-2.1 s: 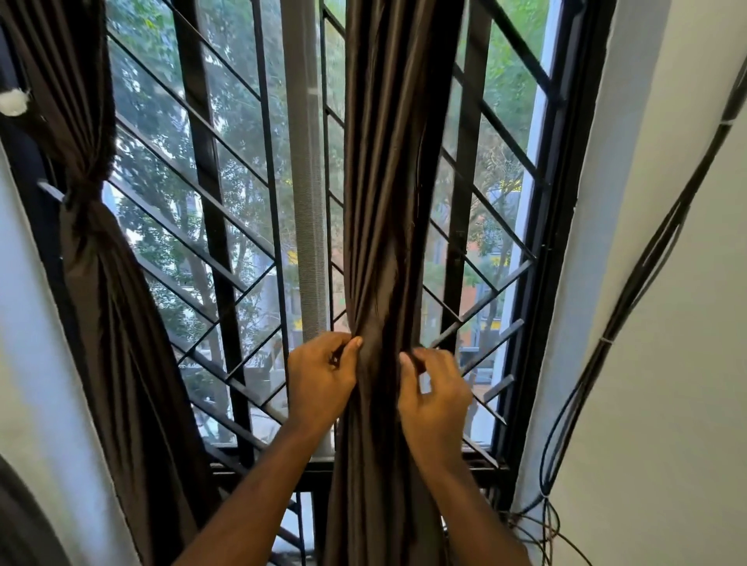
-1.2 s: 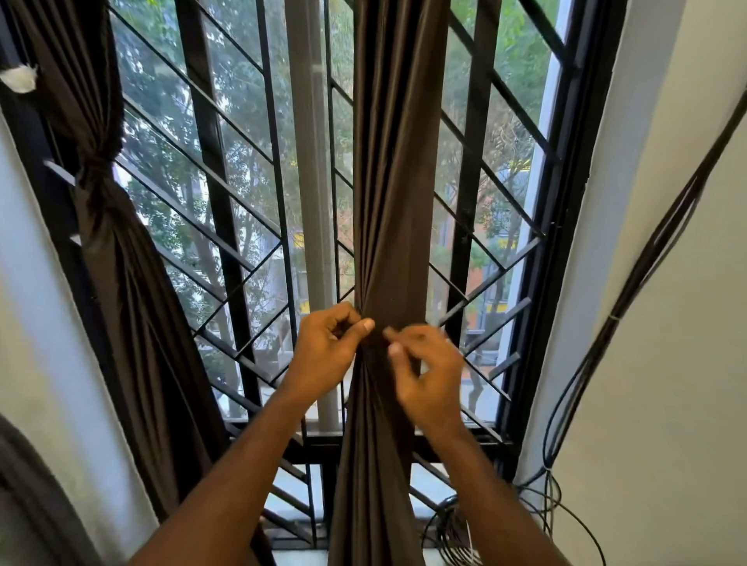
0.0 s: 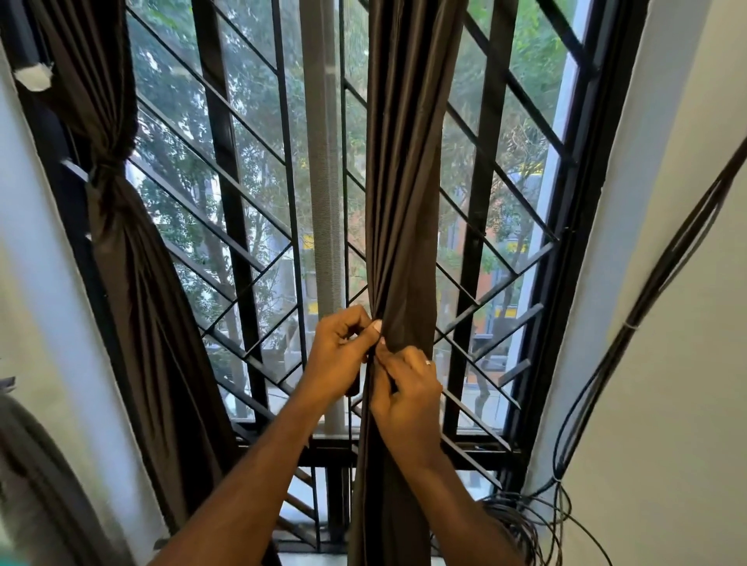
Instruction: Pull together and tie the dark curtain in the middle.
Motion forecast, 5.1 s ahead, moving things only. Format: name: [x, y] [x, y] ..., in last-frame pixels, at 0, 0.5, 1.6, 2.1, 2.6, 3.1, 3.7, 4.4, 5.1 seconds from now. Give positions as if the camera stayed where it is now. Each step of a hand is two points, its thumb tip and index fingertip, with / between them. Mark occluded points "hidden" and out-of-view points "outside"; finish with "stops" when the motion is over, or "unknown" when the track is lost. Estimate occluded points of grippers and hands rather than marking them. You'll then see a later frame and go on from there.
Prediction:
dark brown curtain: [402, 292] [396, 287] [390, 293] [383, 292] [382, 292] [381, 296] [369, 295] [363, 293] [372, 296]
left hand: [376, 325]/[367, 344] [375, 323]/[358, 337] [375, 327]/[366, 347] [374, 325]/[356, 340] [350, 318]/[337, 335] [351, 321]/[344, 331] [376, 329]/[353, 343] [347, 327]/[357, 313] [365, 323]/[358, 336]
right hand: [383, 360]/[375, 345] [412, 360]/[403, 349] [380, 356]/[373, 357] [362, 374]/[367, 395] [412, 333]/[416, 336] [414, 362]/[407, 353] [367, 366]/[354, 368] [397, 342]/[395, 316] [379, 352]/[380, 348]

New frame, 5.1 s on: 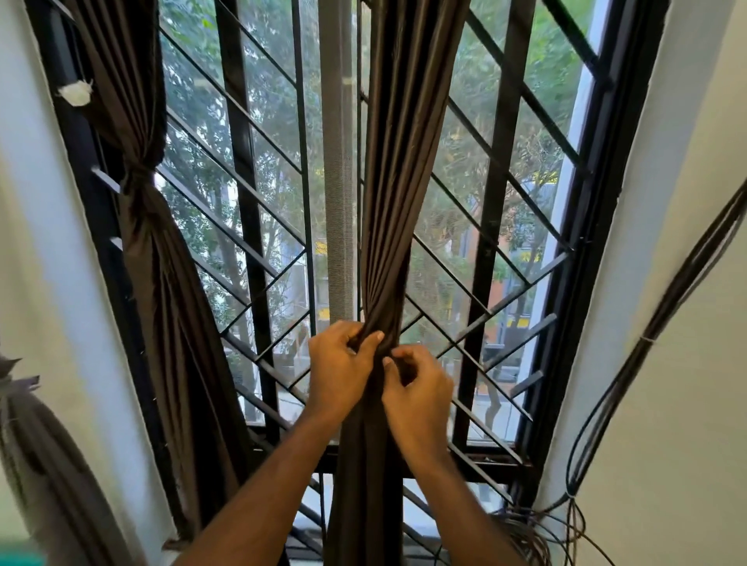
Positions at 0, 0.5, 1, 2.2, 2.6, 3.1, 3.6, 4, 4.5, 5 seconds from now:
dark brown curtain: [384, 303] [394, 308] [388, 312] [399, 325] [392, 329] [407, 325] [402, 335] [408, 329] [415, 323] [404, 309]
left hand: [377, 331]/[370, 343] [389, 347]/[391, 356] [364, 373]/[376, 345] [365, 360]/[383, 387] [374, 373]/[382, 394] [384, 360]/[390, 378] [404, 394]/[385, 365] [397, 365]/[393, 386] [422, 387]/[416, 393] [395, 360]/[413, 367]
right hand: [390, 359]/[391, 356] [372, 361]/[389, 349] [379, 369]/[382, 344] [406, 375]/[386, 370] [389, 374]/[370, 372] [392, 371]/[378, 378] [389, 376]/[380, 385] [397, 385]/[392, 393] [423, 366]/[425, 356] [415, 378]/[412, 353]

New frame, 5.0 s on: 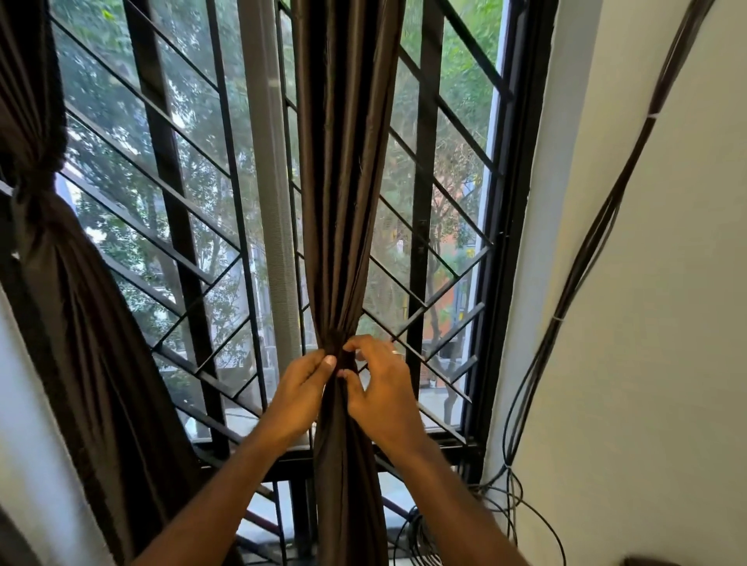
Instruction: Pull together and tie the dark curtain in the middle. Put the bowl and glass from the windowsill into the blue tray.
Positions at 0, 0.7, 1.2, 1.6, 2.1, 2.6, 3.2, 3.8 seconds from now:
dark brown curtain: [337, 306] [348, 312] [357, 315] [356, 321] [355, 325] [361, 323] [366, 326] [393, 562]
left hand: [331, 355]/[348, 360] [345, 359]/[340, 380] [359, 379]/[346, 373] [349, 379]/[351, 355] [346, 360]/[340, 375] [339, 355]/[351, 367] [339, 310]/[344, 334] [305, 404]/[304, 428]
right hand: [348, 370]/[344, 347] [349, 366]/[340, 358] [360, 369]/[358, 376] [351, 370]/[346, 358] [341, 362]/[344, 397] [358, 361]/[355, 393] [376, 369]/[389, 402] [343, 416]/[353, 444]

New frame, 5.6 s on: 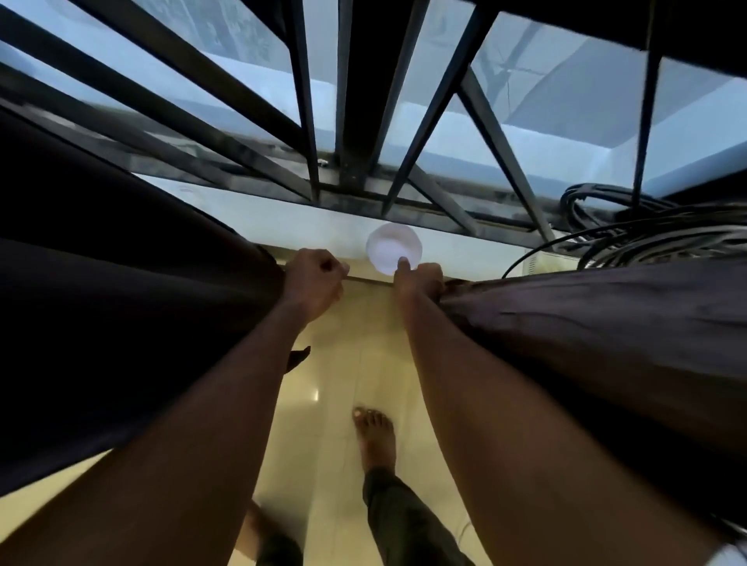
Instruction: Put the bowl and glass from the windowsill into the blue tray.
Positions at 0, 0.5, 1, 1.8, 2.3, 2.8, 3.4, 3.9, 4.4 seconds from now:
small white bowl: [393, 249] [392, 252] [349, 282] hidden hidden hidden outside outside outside
left hand: [343, 264]/[342, 277] [339, 266]/[338, 280] [246, 327]/[250, 343] unknown
right hand: [404, 254]/[419, 268] [405, 273]/[421, 272] [397, 290]/[411, 284] unknown

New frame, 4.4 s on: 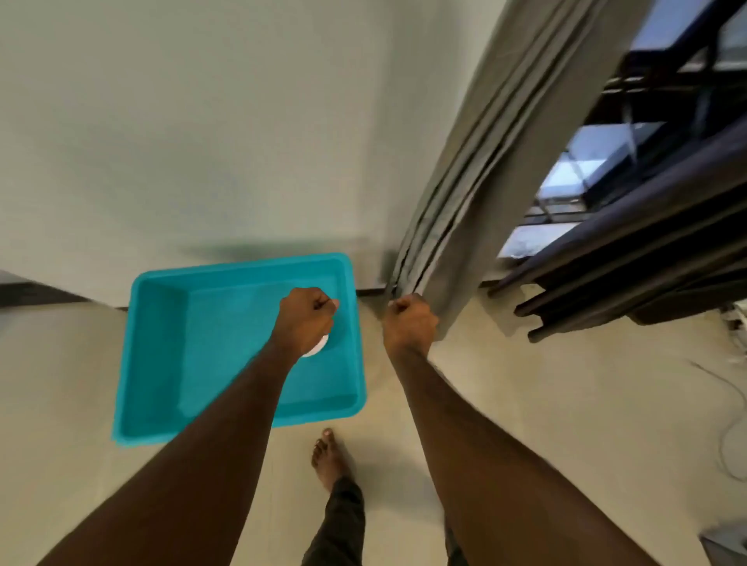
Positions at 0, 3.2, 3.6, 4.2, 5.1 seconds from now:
clear cut-glass cup: hidden [449, 254] [491, 257] [435, 368] [87, 416]
clear cut-glass cup: hidden hidden [531, 251] [513, 315] [235, 350]
left hand: [334, 304]/[330, 319] [448, 260]/[439, 266] [484, 270]/[489, 270] [427, 393]/[434, 405] [59, 447]/[68, 454]

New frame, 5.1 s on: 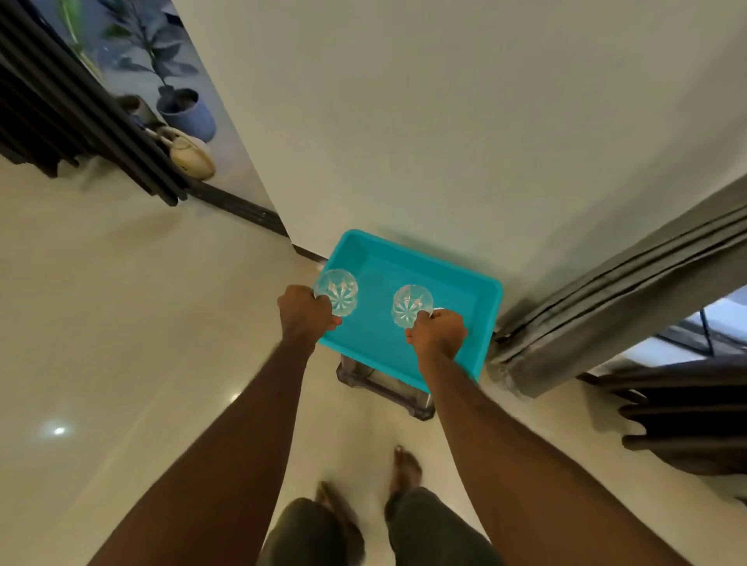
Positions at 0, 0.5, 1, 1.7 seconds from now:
clear cut-glass cup: [336, 293] [336, 286] [351, 288] [354, 287]
clear cut-glass cup: [412, 306] [386, 304] [394, 303] [393, 306]
left hand: [322, 300]/[322, 307] [324, 289]/[327, 293] [341, 288]/[341, 288] [347, 286]/[345, 290]
right hand: [421, 315]/[421, 329] [391, 310]/[390, 311] [397, 311]/[395, 312] [398, 305]/[403, 312]

